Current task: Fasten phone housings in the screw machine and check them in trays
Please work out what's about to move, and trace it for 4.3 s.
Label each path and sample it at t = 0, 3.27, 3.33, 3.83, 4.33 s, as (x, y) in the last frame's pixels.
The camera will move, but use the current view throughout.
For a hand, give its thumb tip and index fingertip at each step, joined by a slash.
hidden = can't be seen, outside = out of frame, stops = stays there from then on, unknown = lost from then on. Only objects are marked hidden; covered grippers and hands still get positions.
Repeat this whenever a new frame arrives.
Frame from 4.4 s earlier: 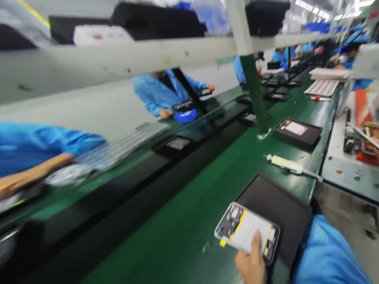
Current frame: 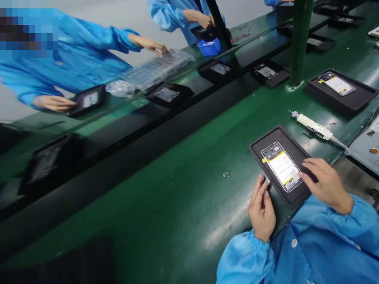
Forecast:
black foam tray: hidden (255, 83) (255, 83) (260, 78) (274, 137)
phone housing with yellow tab: hidden (249, 78) (249, 78) (255, 73) (267, 128)
left hand: (266, 193)/(269, 182) (227, 136)/(222, 125) (247, 124)/(244, 117) (260, 95)/(262, 93) (270, 167)/(273, 164)

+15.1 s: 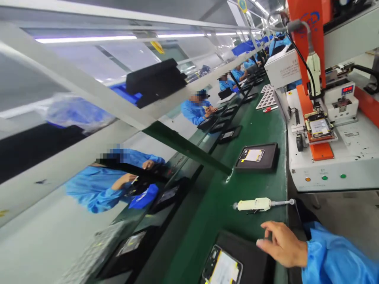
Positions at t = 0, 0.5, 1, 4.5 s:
black foam tray: (237, 262) outside outside (252, 266)
phone housing with yellow tab: (223, 268) (223, 268) (250, 263) (224, 268)
right hand: (257, 248)/(259, 232) (290, 252)/(288, 248) (286, 254)/(285, 252) (277, 228)/(280, 229)

